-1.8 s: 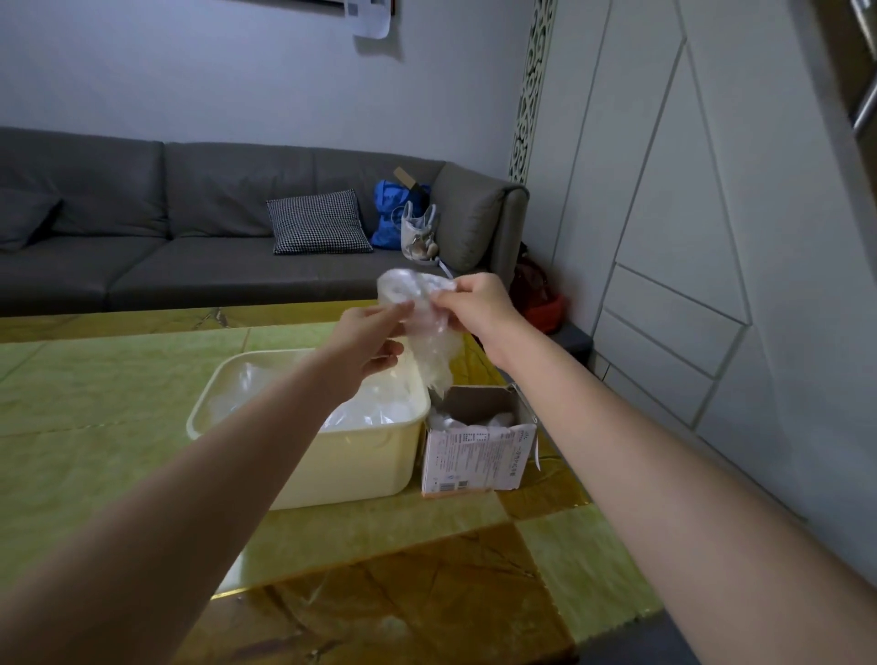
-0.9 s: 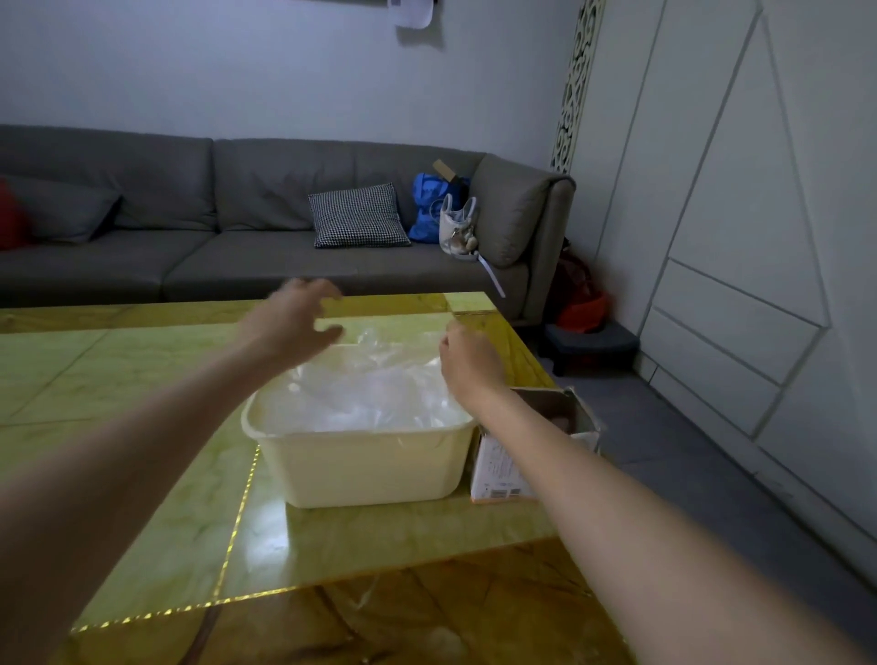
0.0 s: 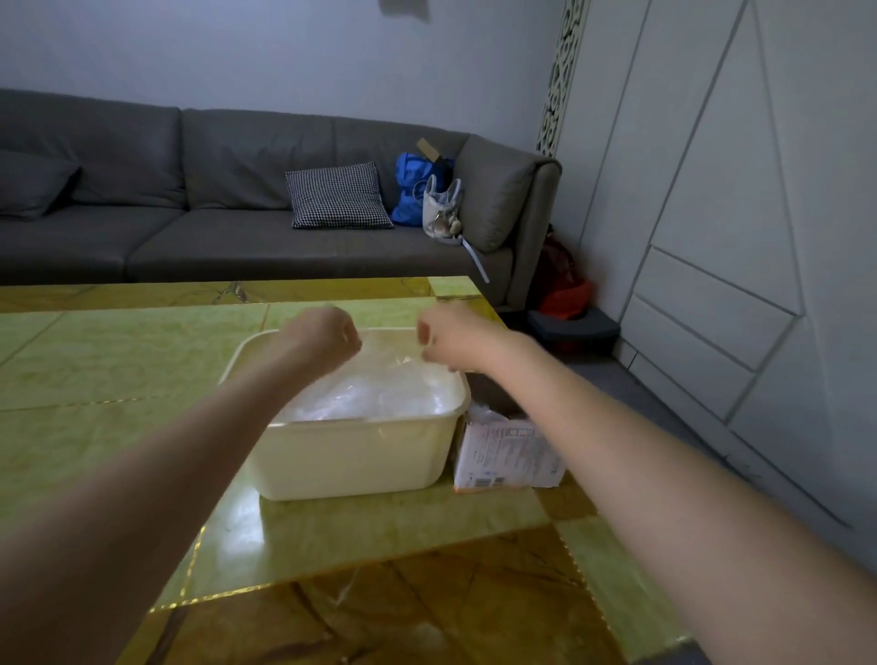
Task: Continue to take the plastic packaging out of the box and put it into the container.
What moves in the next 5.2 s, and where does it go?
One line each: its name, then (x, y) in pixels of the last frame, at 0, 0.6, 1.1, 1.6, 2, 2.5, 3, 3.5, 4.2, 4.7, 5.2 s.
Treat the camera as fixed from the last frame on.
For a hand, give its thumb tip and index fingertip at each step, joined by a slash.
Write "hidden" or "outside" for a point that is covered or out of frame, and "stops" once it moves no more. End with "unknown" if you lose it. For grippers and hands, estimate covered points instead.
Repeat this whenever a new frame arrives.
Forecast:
clear plastic glove: hidden hidden (536, 333) (513, 308) (493, 287) (449, 297) (374, 378) (365, 390) (323, 376) (323, 376) hidden
clear plastic glove: hidden hidden hidden hidden hidden hidden hidden hidden hidden (523, 392) (505, 275)
left hand: (360, 338)/(356, 334) (484, 427)/(483, 412) (503, 336)/(491, 330) (507, 309)/(496, 318) (474, 292)/(463, 304) (400, 273)/(388, 309) (373, 395)/(398, 334) (328, 424)/(364, 358) (485, 403)/(487, 391) (484, 419)/(487, 408) (483, 285)/(453, 265)
right hand: (430, 352)/(426, 346) (493, 410)/(496, 412) (549, 308)/(532, 312) (537, 241)/(518, 275) (540, 275)/(539, 283) (471, 276)/(486, 295) (414, 329)/(416, 334) (411, 411)/(395, 376) (492, 418)/(500, 406) (519, 355)/(522, 374) (532, 262)/(518, 269)

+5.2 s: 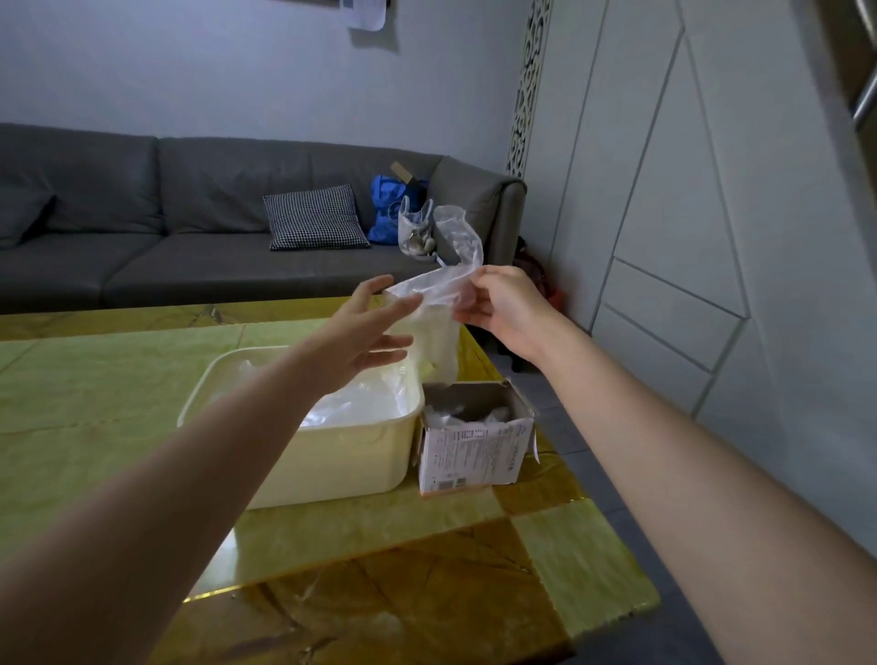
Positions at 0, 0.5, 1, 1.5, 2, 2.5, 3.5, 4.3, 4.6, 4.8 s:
clear plastic glove: (441, 291) (427, 325) (412, 299) (363, 349) (313, 382) (329, 400) (281, 389) hidden hidden hidden
clear plastic glove: hidden hidden hidden hidden hidden hidden hidden (443, 292) (416, 291) (405, 307)
left hand: (425, 300)/(403, 283) (408, 304)/(400, 319) (409, 326)/(404, 322) (403, 355)/(361, 251) (212, 371)/(227, 341) (306, 429)/(341, 376) (444, 422)/(438, 412) (440, 314)/(432, 301) (430, 315)/(420, 312) (388, 295)/(385, 306)
right hand: (473, 279)/(457, 285) (482, 283)/(474, 304) (458, 287)/(444, 292) (395, 291)/(387, 302) (407, 348)/(402, 356) (360, 395)/(343, 380) (447, 413)/(449, 418) (461, 268)/(439, 273) (433, 319)/(440, 312) (468, 329)/(463, 306)

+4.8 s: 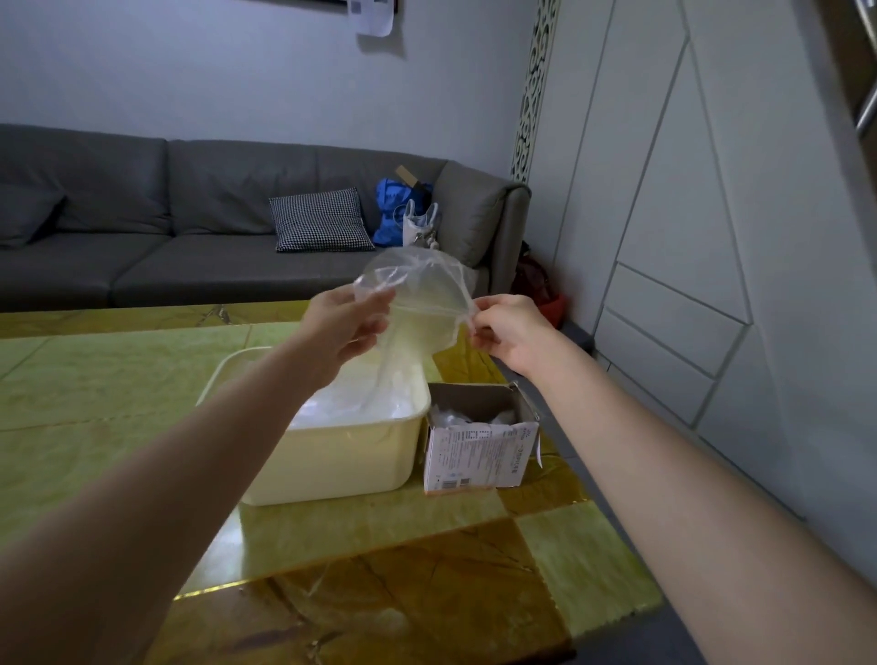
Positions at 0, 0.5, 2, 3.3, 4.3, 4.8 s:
clear plastic glove: (414, 308) (303, 363) (282, 384) hidden hidden hidden
clear plastic glove: hidden hidden hidden (439, 349) (360, 337) (308, 376)
left hand: (397, 296)/(394, 307) (220, 303)/(185, 296) (437, 398)/(442, 388) (413, 316)/(418, 327) (375, 368)/(361, 299) (262, 337)/(285, 316)
right hand: (474, 331)/(469, 308) (385, 375)/(375, 345) (448, 386)/(458, 391) (453, 267)/(461, 280) (390, 288)/(383, 273) (396, 366)/(369, 348)

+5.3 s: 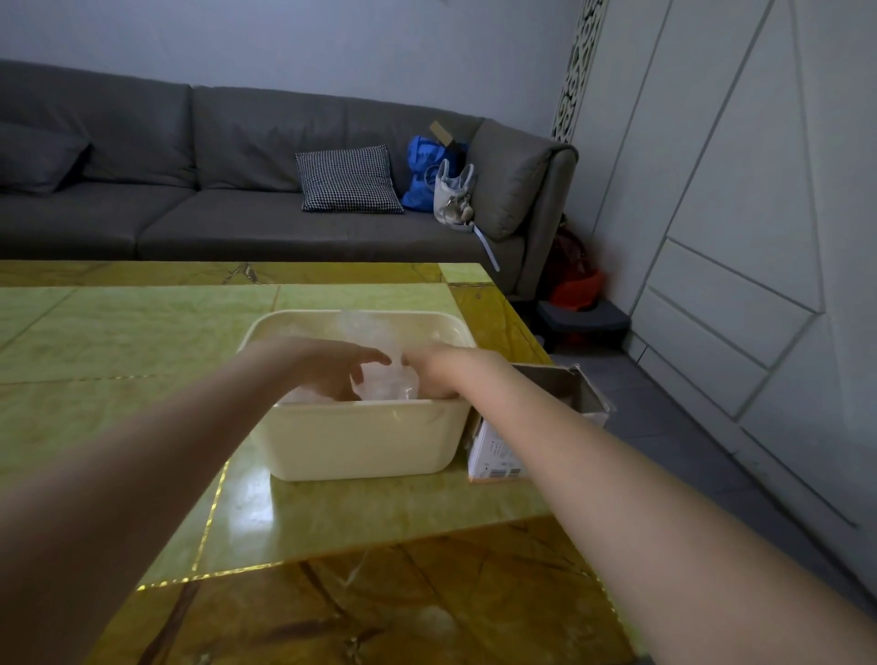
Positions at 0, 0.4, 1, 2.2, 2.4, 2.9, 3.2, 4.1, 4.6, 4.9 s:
clear plastic glove: (380, 372) (356, 367) (356, 367) hidden hidden hidden hidden hidden hidden hidden
clear plastic glove: hidden hidden hidden (525, 281) (475, 297) (362, 328) (350, 305) (390, 367) (356, 369) (358, 362)
left hand: (356, 405)/(386, 360) (346, 316)/(352, 323) (506, 404)/(496, 386) (482, 304)/(468, 301) (425, 256)/(422, 269) (311, 252)/(286, 266) (308, 205)/(318, 240) (347, 407)/(374, 333) (310, 404)/(337, 337) (379, 325)/(386, 298)
right hand: (420, 392)/(405, 367) (424, 374)/(420, 354) (510, 403)/(511, 398) (477, 263)/(489, 256) (476, 247)/(484, 247) (407, 283)/(413, 287) (392, 320)/(410, 300) (425, 325)/(409, 303) (425, 394)/(399, 354) (467, 321)/(465, 333)

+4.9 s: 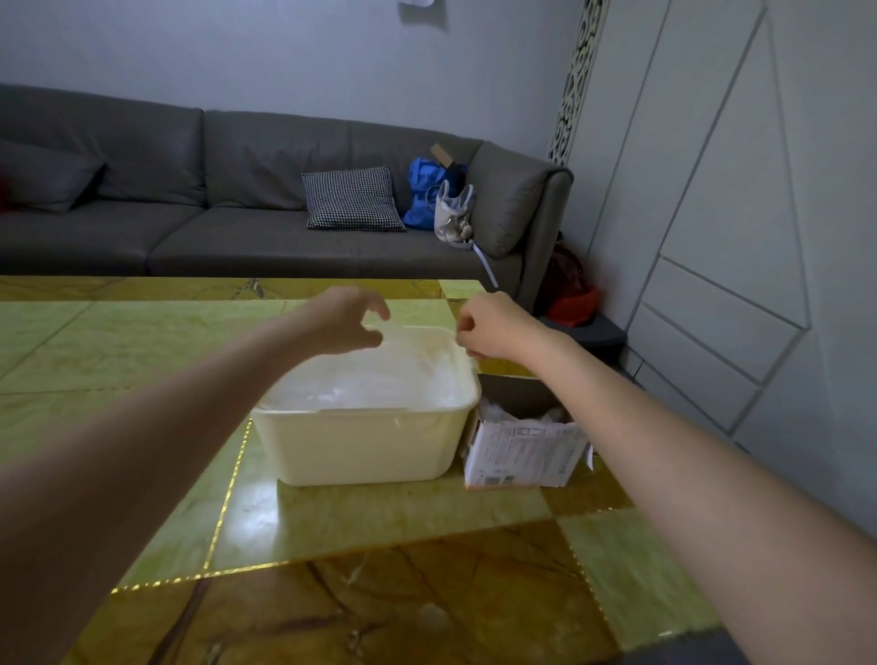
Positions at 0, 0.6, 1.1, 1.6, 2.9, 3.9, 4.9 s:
clear plastic glove: hidden hidden hidden (537, 319) (410, 318) (367, 391) (319, 386)
left hand: (383, 338)/(389, 313) (497, 413)/(493, 401) (489, 417)/(487, 414) (499, 327)/(494, 319) (366, 216)/(357, 199) (340, 406)/(360, 377) (494, 413)/(495, 403)
right hand: (464, 335)/(462, 346) (507, 404)/(505, 409) (508, 398)/(510, 404) (574, 272)/(550, 282) (499, 282)/(470, 317) (406, 406)/(399, 386) (506, 404)/(512, 410)

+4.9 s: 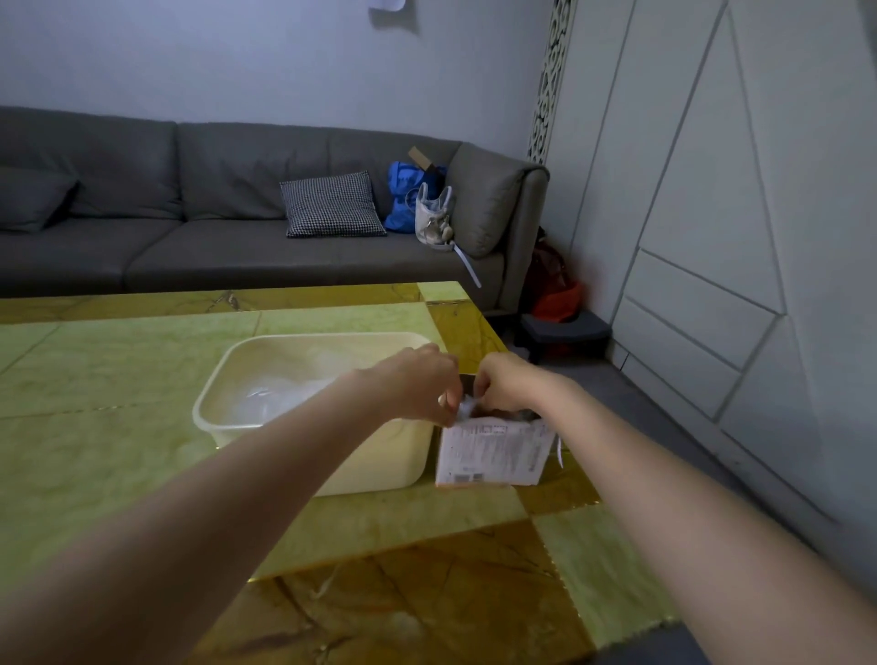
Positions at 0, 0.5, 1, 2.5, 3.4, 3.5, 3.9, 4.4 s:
clear plastic glove: hidden (500, 314) (467, 287) (360, 281) (334, 386) (328, 387) (314, 393) (314, 393)
left hand: (461, 415)/(462, 405) (469, 339)/(457, 334) (412, 295)/(408, 293) (317, 281)/(314, 286) (342, 419)/(354, 374) (329, 408)/(326, 377) (413, 349)/(422, 344) (458, 422)/(459, 416)
right hand: (474, 406)/(482, 410) (519, 279)/(491, 279) (491, 332)/(473, 307) (419, 311)/(421, 307) (382, 415)/(380, 398) (388, 408)/(387, 400) (465, 374)/(471, 372) (485, 388)/(489, 406)

